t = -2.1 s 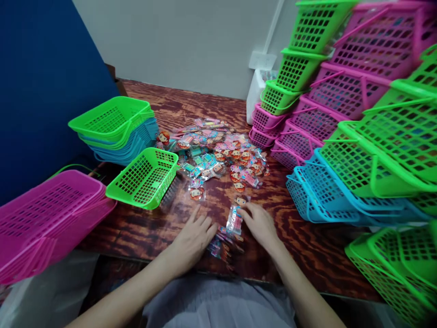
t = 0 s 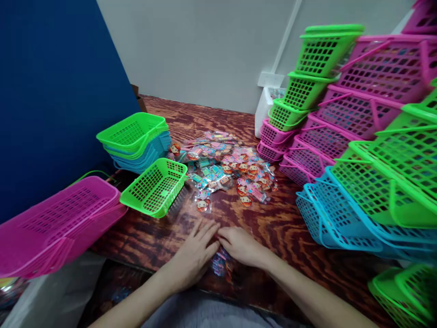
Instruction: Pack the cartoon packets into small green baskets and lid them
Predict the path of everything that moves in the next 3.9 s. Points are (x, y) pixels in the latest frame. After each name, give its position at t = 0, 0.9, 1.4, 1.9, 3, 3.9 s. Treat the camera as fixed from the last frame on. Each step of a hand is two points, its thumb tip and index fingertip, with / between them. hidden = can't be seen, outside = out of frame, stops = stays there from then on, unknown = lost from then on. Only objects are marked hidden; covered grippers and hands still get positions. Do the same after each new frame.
stack of mixed cartoon packets: (223, 261) (221, 257) (220, 261) (243, 265) stops
green cartoon packet: hidden (207, 187) (242, 211) (252, 226) (274, 226) (267, 222)
left hand: (208, 259)/(221, 246) (206, 260)/(218, 240) (201, 263)/(217, 244) (226, 268)/(235, 254) (227, 265)/(234, 257) (226, 264)/(235, 258)
right hand: (218, 239)/(217, 245) (215, 191)/(209, 178) (257, 220)/(244, 206) (270, 235)/(255, 212) (278, 223)/(271, 212) (271, 215)/(266, 212)

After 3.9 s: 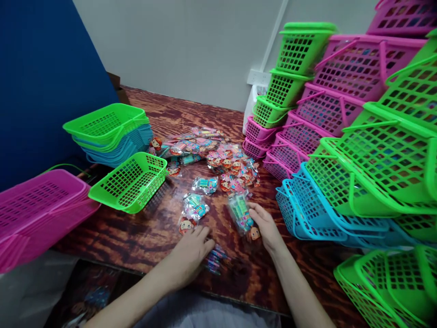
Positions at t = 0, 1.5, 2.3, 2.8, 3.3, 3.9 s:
stack of mixed cartoon packets: (218, 260) (226, 247) (213, 261) stops
pink cartoon packet: hidden hidden (237, 216) (228, 218) (228, 207) (220, 222)
left hand: (199, 258)/(210, 251) (215, 244)/(218, 242) (193, 263)/(212, 246) (194, 263)/(210, 248) (195, 263)/(210, 247) (199, 260)/(210, 247)
right hand: (246, 209)/(243, 206) (216, 156)/(217, 148) (245, 223)/(244, 217) (236, 219)/(236, 219) (232, 210)/(232, 204) (228, 227)/(223, 213)

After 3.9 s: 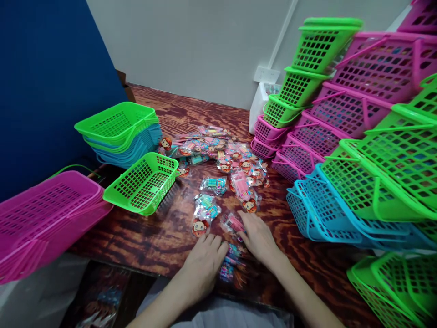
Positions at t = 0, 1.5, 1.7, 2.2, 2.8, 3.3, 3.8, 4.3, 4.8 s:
stack of mixed cartoon packets: (231, 264) (234, 270) (233, 267) (234, 266) (234, 268) (235, 266) (234, 259) (234, 255) (236, 256)
pink cartoon packet: (243, 192) (242, 187) (242, 186) (242, 209) (237, 222) (235, 219) (240, 234) hidden hidden
left hand: (217, 263)/(227, 249) (220, 267)/(231, 252) (221, 268)/(232, 250) (220, 265)/(230, 255) (219, 265)/(229, 256) (218, 266)/(234, 247) (211, 264)/(230, 241) (212, 265)/(231, 241) (226, 259)/(235, 225)
right hand: (243, 229)/(237, 214) (242, 187)/(249, 176) (244, 188)/(245, 181) (248, 217)/(243, 208) (251, 233)/(241, 224) (237, 223)/(234, 218) (252, 248)/(237, 227) (249, 245)/(231, 228) (235, 269)/(232, 230)

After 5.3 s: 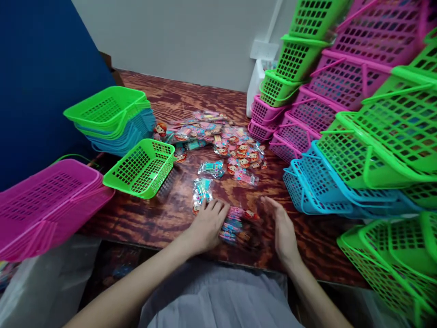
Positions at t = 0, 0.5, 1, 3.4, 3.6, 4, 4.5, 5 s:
small green basket: (140, 168) (140, 168) (140, 168) (175, 200) (175, 202) (174, 202) (177, 198) (180, 198)
stack of mixed cartoon packets: (236, 226) (233, 222) (222, 226) (172, 202) (172, 202) (171, 205) (171, 202) (173, 196)
left hand: (221, 234)/(231, 207) (218, 239)/(233, 204) (217, 246)/(223, 207) (150, 203)/(147, 186) (151, 201)/(149, 185) (148, 206)/(149, 189) (152, 206)/(156, 191) (154, 204)/(157, 191)
right hand: (274, 210)/(261, 197) (256, 217)/(252, 200) (231, 236)/(218, 202) (164, 192)/(165, 197) (165, 190)/(166, 195) (159, 209)/(165, 197) (170, 206)/(168, 195) (168, 216)/(168, 213)

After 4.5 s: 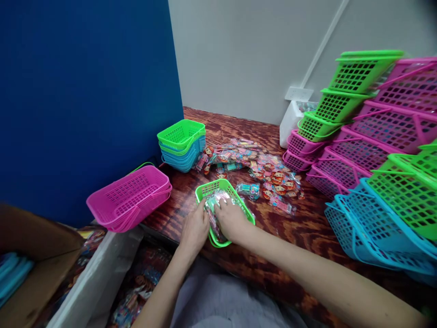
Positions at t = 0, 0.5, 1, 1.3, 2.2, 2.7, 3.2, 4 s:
small green basket: (224, 210) (226, 210) (225, 217) (226, 218) (225, 225) (225, 226) (225, 225) (220, 226)
stack of mixed cartoon packets: (218, 211) (221, 207) (225, 220) (230, 223) (228, 223) (226, 227) (229, 227) (220, 228)
left hand: (205, 211)/(207, 200) (206, 210)/(208, 200) (218, 211)/(217, 218) (223, 221)/(229, 208) (243, 246)/(236, 220) (236, 239)/(232, 234) (231, 234)/(229, 226) (227, 234)/(226, 228)
right hand: (219, 215)/(216, 206) (216, 224)/(214, 221) (232, 226)/(229, 224) (239, 216)/(230, 219) (246, 221)/(241, 205) (244, 223)/(236, 219) (242, 222)/(230, 212) (224, 218)/(215, 209)

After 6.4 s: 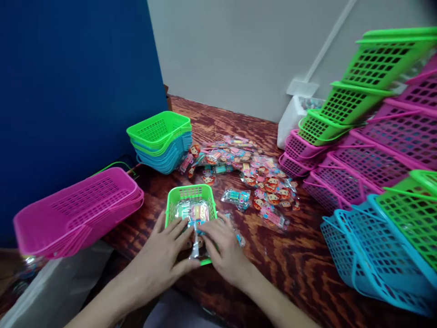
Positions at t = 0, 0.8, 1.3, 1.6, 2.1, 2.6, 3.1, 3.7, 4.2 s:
small green basket: (192, 221) (176, 196) stops
stack of mixed cartoon packets: (194, 223) (178, 200) stops
teal cartoon packet: (236, 198) (251, 218) stops
bunch of teal cartoon packets: (234, 231) (238, 242) (232, 254) (228, 241) (225, 254) (232, 251) (232, 259) stops
left hand: (198, 260)/(199, 231) (239, 244)/(249, 230) (219, 262)/(221, 269) (219, 237)/(230, 225) (222, 247)/(226, 235) (220, 254)/(225, 253) (217, 265)/(229, 244) (216, 262)/(224, 253) (216, 260)/(221, 263)
right hand: (207, 233)/(199, 231) (266, 233)/(264, 233) (254, 281)/(256, 286) (242, 247)/(236, 243) (240, 257)/(235, 259) (251, 265)/(245, 255) (261, 274)/(254, 275) (250, 260)/(245, 263) (247, 269)/(240, 253)

